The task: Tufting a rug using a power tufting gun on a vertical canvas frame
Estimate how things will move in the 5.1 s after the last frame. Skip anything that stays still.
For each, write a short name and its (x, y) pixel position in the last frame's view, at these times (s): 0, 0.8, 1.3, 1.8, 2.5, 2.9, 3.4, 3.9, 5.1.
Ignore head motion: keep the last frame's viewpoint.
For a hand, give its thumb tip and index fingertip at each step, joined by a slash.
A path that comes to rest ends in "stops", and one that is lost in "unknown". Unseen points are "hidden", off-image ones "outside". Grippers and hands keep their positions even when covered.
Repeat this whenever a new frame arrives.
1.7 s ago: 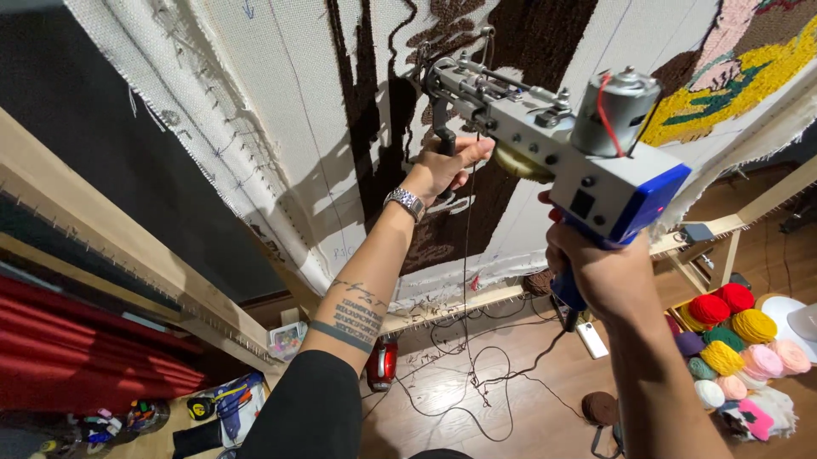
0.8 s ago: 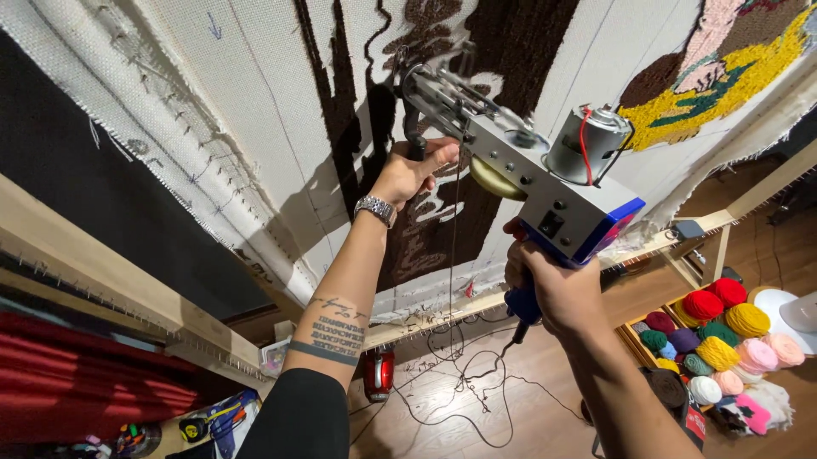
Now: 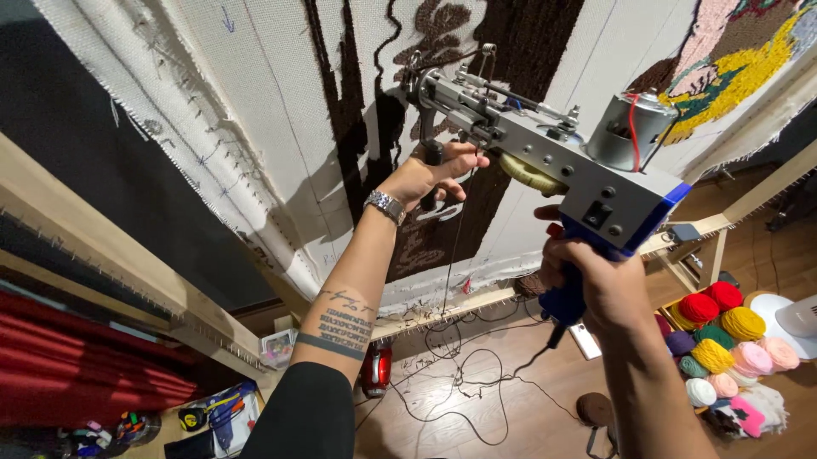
silver and blue tufting gun: (562, 166) (625, 171) (646, 166) (614, 183) (580, 178) (574, 175) (548, 160) (523, 157) (586, 177)
left hand: (476, 161)/(476, 150) (507, 157)/(514, 157) (512, 141)/(522, 142) (501, 183)/(502, 185) (490, 192)/(485, 200) (488, 187)/(477, 197) (478, 159)/(477, 163) (464, 145)/(456, 141) (486, 165)/(500, 169)
right hand: (543, 250)/(540, 224) (615, 273)/(592, 231) (625, 272)/(604, 226) (612, 280)/(589, 239) (587, 272)/(568, 238) (578, 264)/(561, 234) (536, 240)/(533, 222) (504, 234)/(498, 221) (592, 268)/(577, 229)

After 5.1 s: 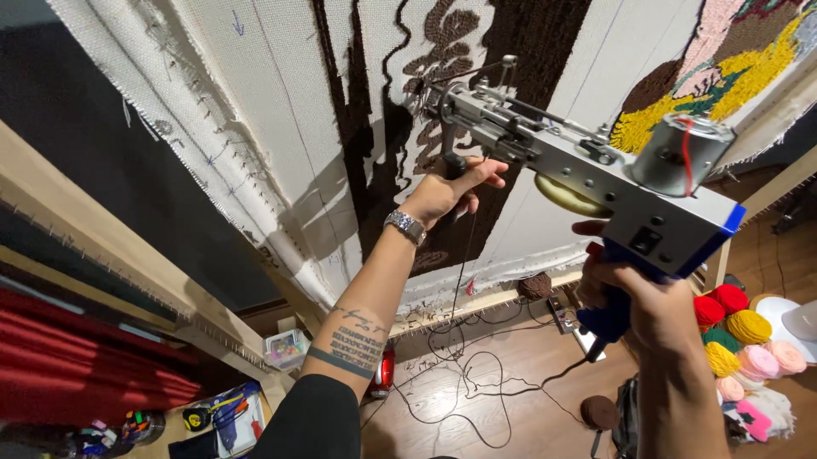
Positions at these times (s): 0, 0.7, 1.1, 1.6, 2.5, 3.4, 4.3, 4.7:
silver and blue tufting gun: (590, 179) (657, 194) (647, 197) (637, 201) (623, 197) (600, 192) (577, 184) (547, 174)
left hand: (490, 167)/(504, 171) (456, 119)/(434, 114) (416, 96)/(412, 92) (453, 133)/(435, 124) (495, 197)/(494, 172) (503, 199)/(499, 208) (494, 194)/(496, 193) (486, 170)/(486, 169)
right hand: (595, 268)/(581, 230) (650, 296)/(630, 246) (638, 292)/(621, 254) (633, 296)/(615, 257) (630, 303)/(603, 258) (601, 296)/(577, 252) (571, 282)/(552, 242) (524, 264)/(524, 235)

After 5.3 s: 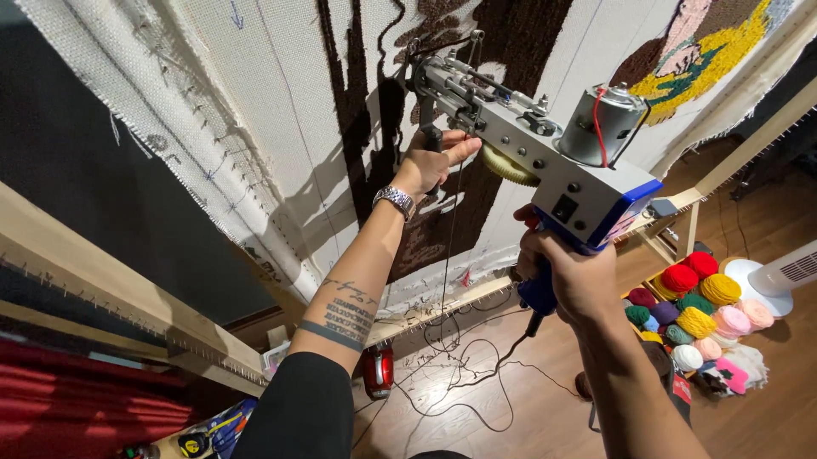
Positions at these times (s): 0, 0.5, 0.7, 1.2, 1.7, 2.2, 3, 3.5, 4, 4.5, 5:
silver and blue tufting gun: (537, 158) (541, 150) (538, 167) (537, 150) (541, 147) (584, 169) (687, 175) (646, 183) (628, 185) (614, 177) (600, 166)
left hand: (477, 145)/(464, 139) (471, 142)/(461, 137) (450, 156)/(448, 151) (431, 133)/(400, 163) (426, 134)/(419, 138) (477, 154)/(468, 134) (555, 151)/(561, 150) (531, 187)/(528, 192) (508, 202)/(500, 208) (505, 202)/(495, 209) (495, 193)/(481, 199)
right hand: (521, 245)/(522, 226) (519, 235)/(513, 212) (502, 247)/(508, 253) (500, 228)/(495, 208) (505, 226)/(498, 204) (556, 254)/(548, 234) (674, 284)/(672, 282) (645, 284)/(620, 255) (630, 288)/(617, 266) (617, 278)/(595, 257) (600, 266)/(579, 246)

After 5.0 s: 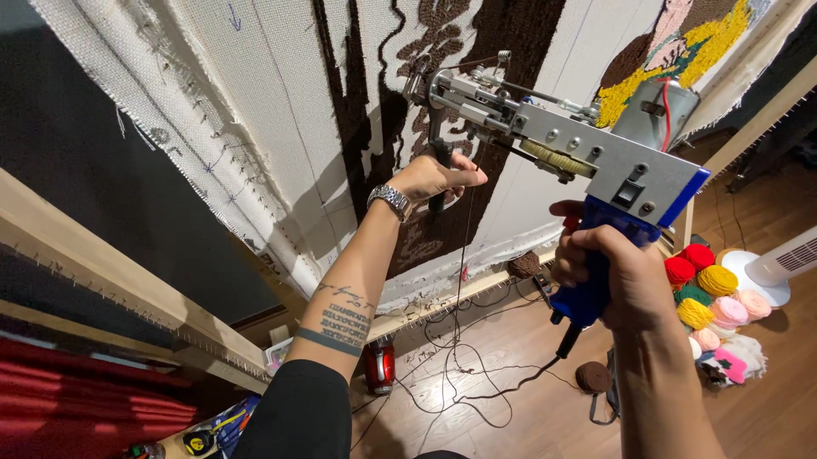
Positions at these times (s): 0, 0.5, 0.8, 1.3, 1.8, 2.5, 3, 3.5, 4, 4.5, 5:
silver and blue tufting gun: (577, 148) (521, 154) (513, 158) (523, 146) (527, 136) (540, 128) (613, 167) (629, 180) (616, 165) (610, 160) (596, 158)
left hand: (482, 179)/(470, 186) (462, 144)/(459, 137) (444, 146)/(434, 140) (431, 133)/(422, 136) (421, 139)/(410, 142) (438, 127)/(429, 130) (519, 156)/(518, 145) (522, 169)/(523, 158) (520, 161)/(525, 172) (510, 169)/(511, 179) (500, 175)/(494, 186)
right hand: (576, 239)/(557, 222) (512, 233)/(519, 219) (484, 230)/(492, 226) (487, 217)/(482, 198) (489, 210)/(479, 187) (503, 206)/(495, 185) (599, 255)/(586, 238) (640, 272)/(653, 277) (634, 260)/(601, 231) (620, 260)/(590, 231) (604, 255)/(576, 228)

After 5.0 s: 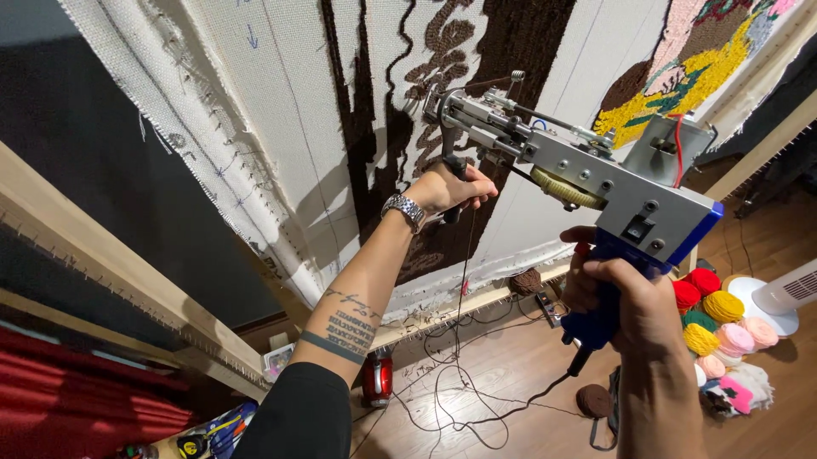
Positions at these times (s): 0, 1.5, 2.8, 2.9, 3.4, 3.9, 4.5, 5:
silver and blue tufting gun: (586, 175) (524, 159) (614, 167) (631, 164) (668, 175) (658, 199) (670, 208) (630, 221)
left hand: (497, 188)/(491, 198) (448, 155)/(436, 151) (517, 158)/(518, 162) (529, 155)/(528, 159) (553, 161)/(555, 166) (488, 156)/(466, 127) (462, 128)/(440, 86) (533, 213)/(522, 214)
right hand: (589, 266)/(564, 240) (485, 231)/(481, 215) (612, 259)/(607, 246) (629, 261)/(619, 244) (675, 276)/(634, 237) (662, 285)/(635, 254) (676, 288)/(659, 271) (671, 297)/(673, 294)

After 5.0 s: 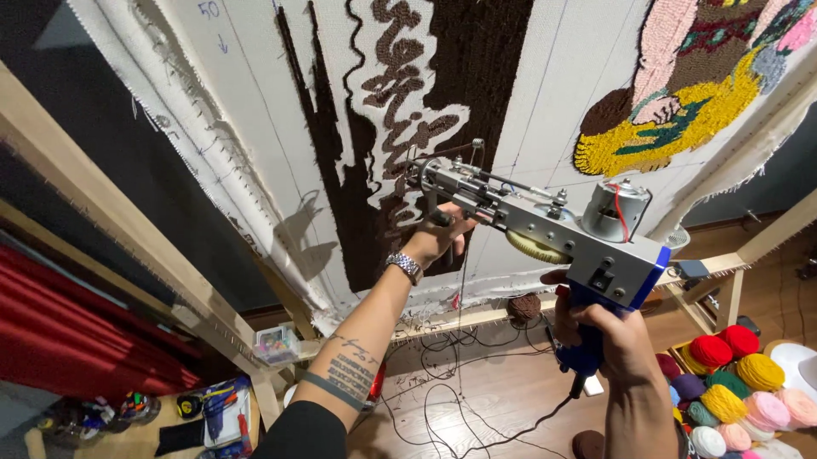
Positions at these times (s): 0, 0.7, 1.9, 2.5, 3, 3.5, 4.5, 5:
silver and blue tufting gun: (555, 237) (608, 257) (521, 174) (505, 162) (506, 165) (495, 159) (449, 148) (452, 143)
left hand: (475, 221)/(467, 222) (515, 243)/(517, 253) (434, 172)/(449, 171) (419, 154)/(437, 150) (418, 153)/(437, 152) (414, 150)/(433, 149) (392, 136)/(400, 139) (391, 128)/(403, 132)
right hand: (576, 313)/(581, 311) (637, 332)/(610, 306) (517, 247)/(512, 234) (491, 228)/(488, 216) (492, 230)/(490, 217) (476, 223)/(472, 212) (403, 203)/(402, 207) (403, 202)/(404, 193)

